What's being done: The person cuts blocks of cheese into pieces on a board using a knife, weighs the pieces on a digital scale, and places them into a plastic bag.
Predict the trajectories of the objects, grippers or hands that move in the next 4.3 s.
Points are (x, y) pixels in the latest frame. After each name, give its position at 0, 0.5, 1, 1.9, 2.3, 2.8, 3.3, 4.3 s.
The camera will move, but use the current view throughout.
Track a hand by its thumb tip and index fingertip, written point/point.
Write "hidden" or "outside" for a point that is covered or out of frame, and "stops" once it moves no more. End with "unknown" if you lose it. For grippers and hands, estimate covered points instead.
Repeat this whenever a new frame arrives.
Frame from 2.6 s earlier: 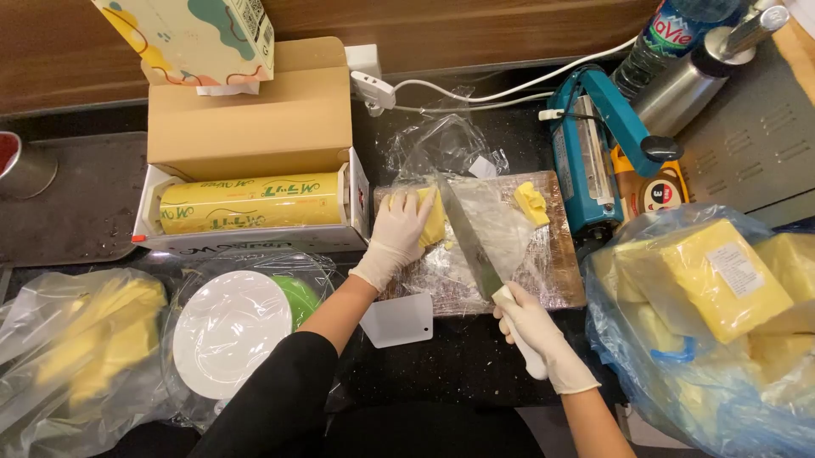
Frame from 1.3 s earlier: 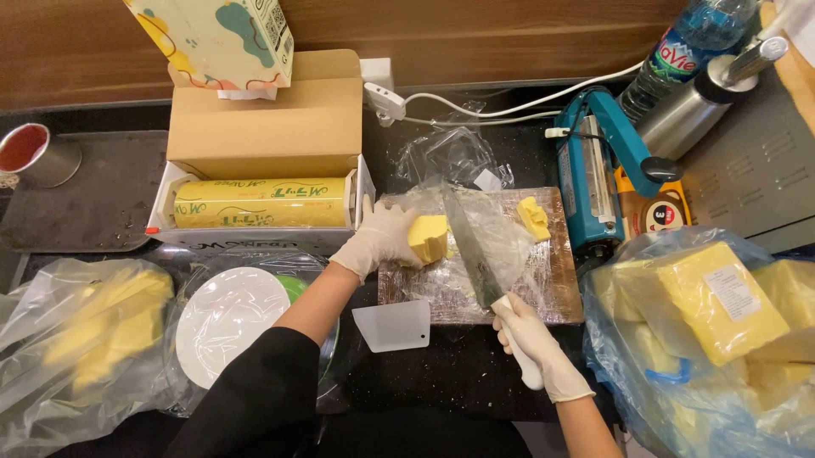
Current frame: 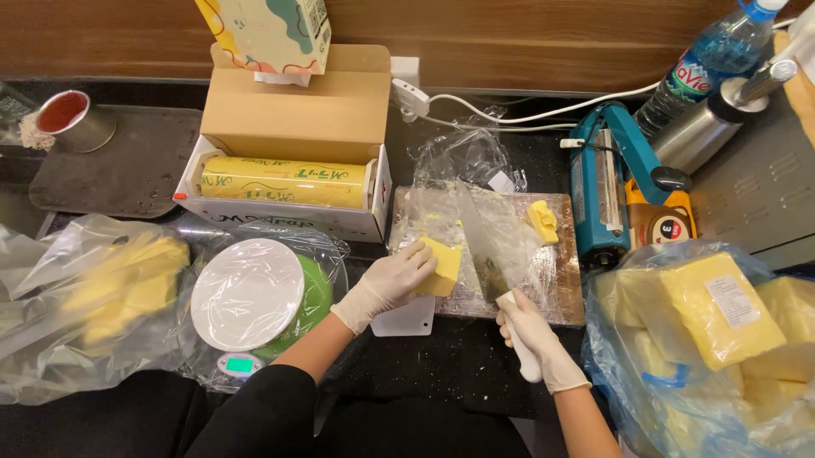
large knife with white handle: (495, 285) (495, 287) (507, 285) (521, 283) (519, 289) (517, 288) (541, 280) (468, 265)
yellow cheese block: (437, 267) (427, 263) (464, 238) (461, 233) (451, 243) (466, 224) stops
left hand: (420, 290)/(432, 260) (424, 286)/(412, 249) (460, 216)/(459, 219) (463, 210)/(466, 218) (450, 216)/(452, 228) (467, 202)/(466, 210) (460, 197)/(466, 183) (455, 204)/(458, 189)
right hand: (500, 303)/(496, 296) (499, 301)/(493, 294) (505, 302)/(511, 310) (518, 302)/(520, 303) (519, 302)/(523, 310) (518, 304)/(521, 307) (536, 303)/(535, 292) (457, 310)/(470, 272)

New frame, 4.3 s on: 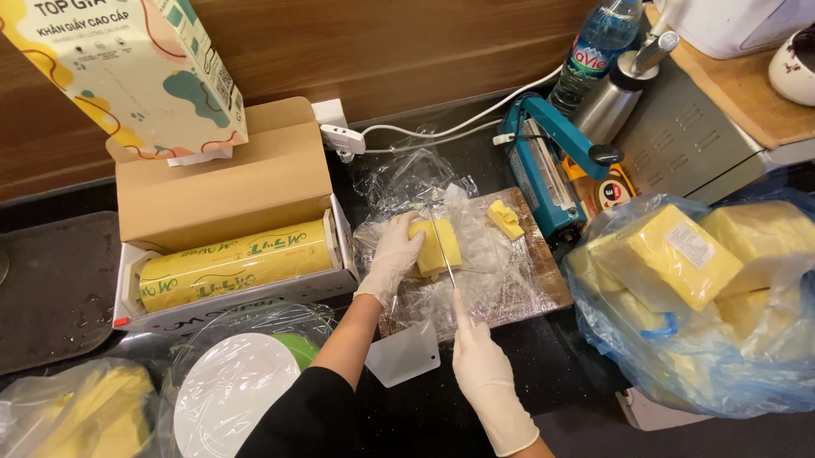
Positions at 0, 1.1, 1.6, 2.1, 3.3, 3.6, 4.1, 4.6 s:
left hand: (420, 231)/(417, 214) (418, 233)/(421, 223) (419, 234)/(422, 223) (419, 233)/(421, 223) (450, 197)/(446, 180) stops

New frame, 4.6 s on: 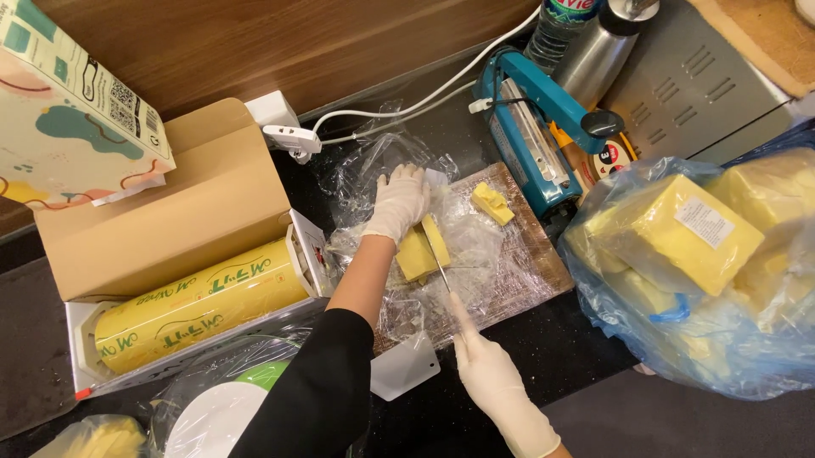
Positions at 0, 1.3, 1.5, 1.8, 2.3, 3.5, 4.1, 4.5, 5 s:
large knife with white handle: (446, 281) (445, 284) (447, 284) (448, 283) (449, 282) (458, 304) (471, 302) (472, 308) (479, 286)
left hand: (425, 181)/(421, 169) (431, 179)/(423, 172) (435, 177)/(422, 173) (436, 178)/(423, 170) (439, 179)/(420, 174) (412, 232)/(401, 210) stops
right hand: (461, 341)/(455, 294) (458, 339)/(454, 296) (460, 338)/(454, 295) (462, 336)/(457, 294) (462, 332)/(456, 291) (465, 333)/(457, 288) (477, 327)/(468, 285) (477, 329)/(471, 287) (478, 328)/(476, 290)

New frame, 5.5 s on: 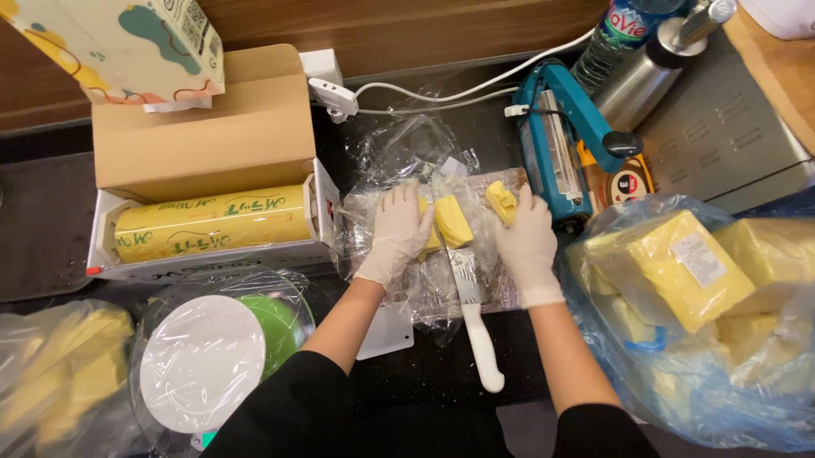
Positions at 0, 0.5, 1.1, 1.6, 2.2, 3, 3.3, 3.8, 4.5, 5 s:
large knife with white handle: (466, 288) (466, 288) (466, 288) (466, 288) (466, 288) (466, 288) (467, 289) (519, 266) stops
small ragged cheese piece: (502, 201) (508, 182) (248, 310) (182, 370) (183, 378) (198, 388) stops
rounded cheese slice: (452, 221) (452, 221) (452, 221) (452, 221) (452, 221) (452, 221) (452, 221) (479, 205) (462, 212) (463, 218)
left hand: (433, 208)/(415, 182) (370, 267)/(347, 238) (130, 440)/(126, 407) outside/(65, 452) outside/(69, 437) (138, 433)/(167, 381) (397, 317)/(405, 293) (497, 222)/(449, 212) (480, 226)/(466, 223) (481, 234)/(469, 224)
right hand: (491, 220)/(525, 188) (502, 171)/(510, 168) (208, 332)/(220, 290) (134, 399)/(142, 341) (175, 414)/(150, 347) (452, 354)/(491, 318) (472, 356)/(478, 340) (547, 338)/(557, 312) (564, 313)/(556, 295) (563, 313)/(559, 295)

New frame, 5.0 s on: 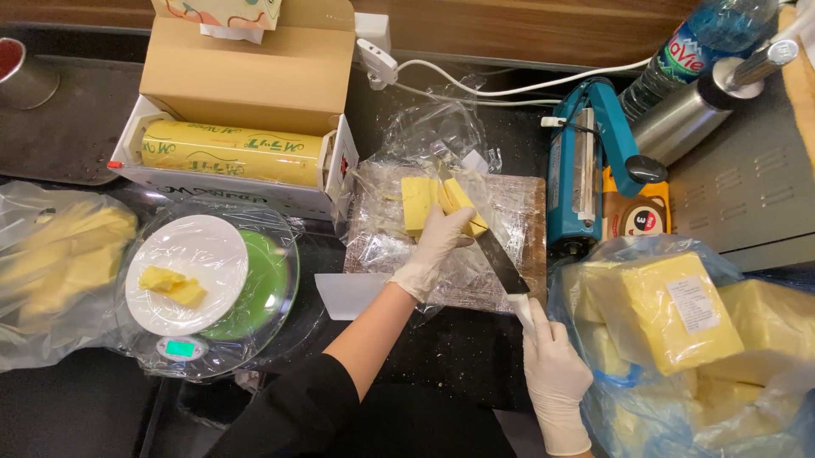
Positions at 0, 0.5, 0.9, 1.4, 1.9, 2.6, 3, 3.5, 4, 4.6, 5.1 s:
large knife with white handle: (502, 267) (505, 264) (509, 255) (473, 258) (465, 263) (462, 263) (461, 256) (477, 254) (490, 270) (497, 277) (494, 289)
rectangular cheese slice: (450, 202) (457, 203) (457, 214) (300, 236) (212, 237) (218, 263) (186, 265) stops
rounded cheese slice: (465, 205) (475, 201) (499, 187) (477, 203) (488, 205) (494, 203) (495, 187) (495, 171) (486, 187) (482, 201) (482, 225)
left hand: (473, 215)/(466, 205) (473, 208)/(469, 208) (452, 209)/(459, 205) (304, 232)/(317, 204) (200, 250)/(203, 237) (193, 258)/(210, 258) (204, 226)/(218, 232) (447, 223)/(436, 196) (479, 231)/(468, 207) (475, 217)/(470, 217) (477, 237)/(470, 238)
right hand: (537, 319)/(536, 300) (530, 326)/(535, 304) (502, 332)/(524, 304) (473, 330)/(497, 304) (460, 329)/(490, 307) (456, 330)/(488, 313) (454, 330)/(486, 309) (473, 334)/(501, 302) (483, 348)/(510, 319) (493, 362)/(515, 327) (494, 380)/(513, 343)

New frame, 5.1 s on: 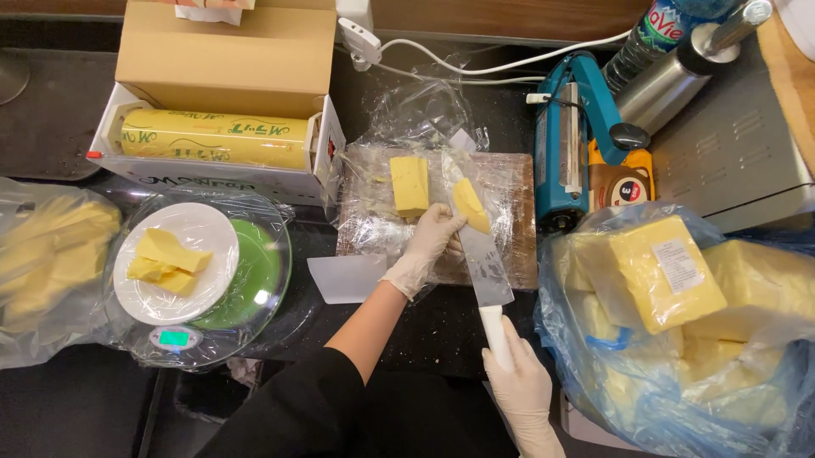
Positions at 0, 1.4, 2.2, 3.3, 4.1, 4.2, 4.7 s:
large knife with white handle: (484, 265) (495, 267) (486, 268) (479, 272) (480, 282) stops
rounded cheese slice: (470, 205) (486, 207) (481, 204) (473, 199) (470, 188) (472, 191) (475, 200)
left hand: (465, 215)/(458, 217) (484, 215)/(465, 221) (466, 205)/(459, 223) (458, 202)/(457, 213) (465, 201)/(456, 227) (457, 198)/(455, 222) (454, 194)/(464, 229)
right hand: (487, 354)/(504, 318) (499, 352)/(509, 315) (492, 350)/(500, 317) (494, 357)/(499, 320) (491, 365)/(496, 329) stops

